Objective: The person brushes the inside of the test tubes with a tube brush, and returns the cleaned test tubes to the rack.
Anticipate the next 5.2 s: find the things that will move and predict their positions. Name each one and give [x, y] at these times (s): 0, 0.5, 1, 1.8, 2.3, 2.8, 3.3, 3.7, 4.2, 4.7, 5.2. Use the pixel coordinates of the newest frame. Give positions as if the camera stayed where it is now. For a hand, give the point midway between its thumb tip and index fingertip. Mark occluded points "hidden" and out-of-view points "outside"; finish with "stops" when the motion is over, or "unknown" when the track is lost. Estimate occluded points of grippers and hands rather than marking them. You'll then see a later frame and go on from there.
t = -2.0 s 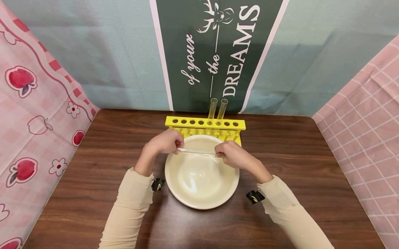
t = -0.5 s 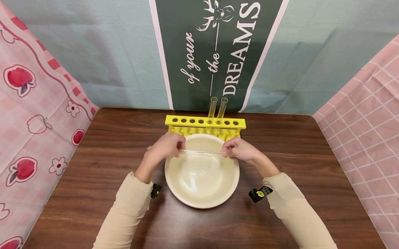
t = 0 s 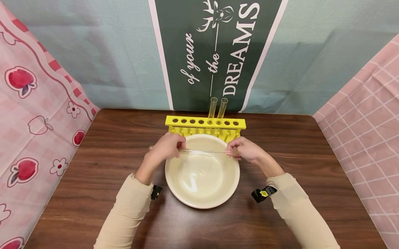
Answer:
wire test tube brush: [196, 151] [200, 151] [203, 152] [210, 152] [215, 153] [218, 154] [221, 155] [224, 156] [223, 157] [219, 157] [213, 156]
clear glass test tube: [181, 150] [179, 151] [177, 150] [168, 151] [160, 151] [156, 152] [154, 152] [154, 152] [155, 153] stops
left hand: [183, 154] [181, 154] [177, 154] [170, 155] [161, 156] [157, 155] [155, 155] [152, 155] [156, 156] stops
right hand: [232, 156] [236, 156] [239, 156] [249, 157] [254, 158] [258, 159] [260, 159] [263, 160] [263, 160] [258, 160] [252, 160]

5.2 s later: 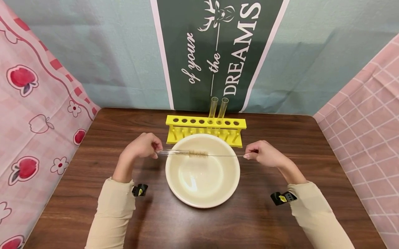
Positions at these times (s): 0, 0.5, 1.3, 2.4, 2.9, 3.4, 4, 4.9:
wire test tube brush: [214, 156] [210, 154] [204, 153] [190, 153] [192, 153] [196, 154] [201, 154] [211, 154]
clear glass test tube: [159, 151] [162, 151] [169, 151] [183, 152] [184, 153] [185, 152] [184, 152] [175, 151]
left hand: [158, 156] [160, 155] [170, 155] [184, 156] [186, 156] [188, 156] [187, 156] [179, 156]
right hand: [252, 159] [247, 158] [239, 157] [226, 159] [229, 158] [233, 159] [237, 158] [249, 160]

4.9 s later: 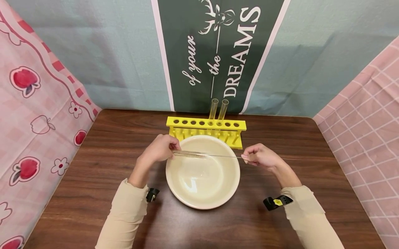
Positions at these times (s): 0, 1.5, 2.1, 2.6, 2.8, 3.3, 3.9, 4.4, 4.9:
wire test tube brush: [211, 156] [237, 157] [234, 163] stops
clear glass test tube: [176, 152] [143, 146] [156, 115] [170, 99] [172, 102] [174, 112] [176, 117] stops
left hand: [179, 157] [146, 148] [159, 118] [174, 104] [176, 106] [178, 114] [179, 118] [178, 124] [193, 125]
right hand: [249, 161] [277, 167] [275, 171] stops

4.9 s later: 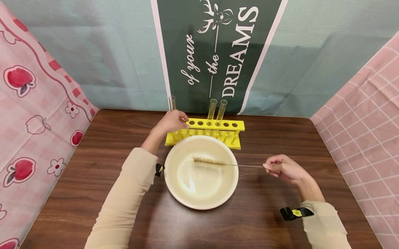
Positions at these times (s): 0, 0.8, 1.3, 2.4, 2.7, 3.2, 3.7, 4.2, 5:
clear glass test tube: [210, 118] [210, 118] [210, 118] [210, 110] [209, 101] [206, 98] [189, 111] [169, 128] [160, 148]
left hand: [192, 124] [213, 120] [214, 120] [216, 114] [215, 106] [210, 105] [193, 116] [171, 132] [161, 150]

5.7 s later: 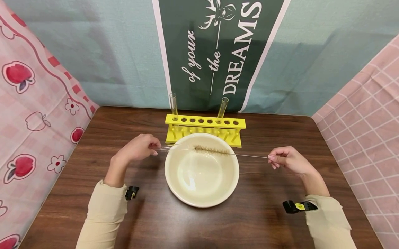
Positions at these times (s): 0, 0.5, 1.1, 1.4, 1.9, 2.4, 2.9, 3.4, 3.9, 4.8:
wire test tube brush: [235, 154] [232, 156] [234, 156] [233, 158] [236, 157] [234, 157] [233, 157] [233, 157] [233, 163] [229, 161]
clear glass test tube: [159, 149] [162, 149] [162, 150] [162, 151] [161, 150] [161, 150] [161, 149] [161, 149] [162, 155] [167, 155]
left hand: [161, 152] [163, 153] [162, 154] [163, 155] [162, 153] [163, 154] [163, 153] [164, 154] [167, 159] [171, 158]

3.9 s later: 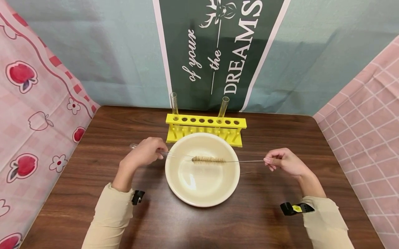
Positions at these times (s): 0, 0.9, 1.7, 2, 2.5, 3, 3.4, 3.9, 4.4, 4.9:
wire test tube brush: [232, 161] [228, 159] [216, 154] [214, 154] [210, 155] [204, 151] [199, 148] [191, 147] [193, 148] [195, 149]
clear glass test tube: [162, 152] [167, 152] [169, 146] [172, 147] [173, 147] [176, 145] [181, 144] [185, 145] [187, 148] [187, 148]
left hand: [167, 156] [171, 155] [169, 150] [172, 151] [174, 154] [175, 149] [179, 149] [183, 147] [185, 151] [187, 150]
right hand: [272, 165] [268, 164] [256, 158] [251, 158] [246, 159] [238, 156] [235, 154] [227, 154] stops

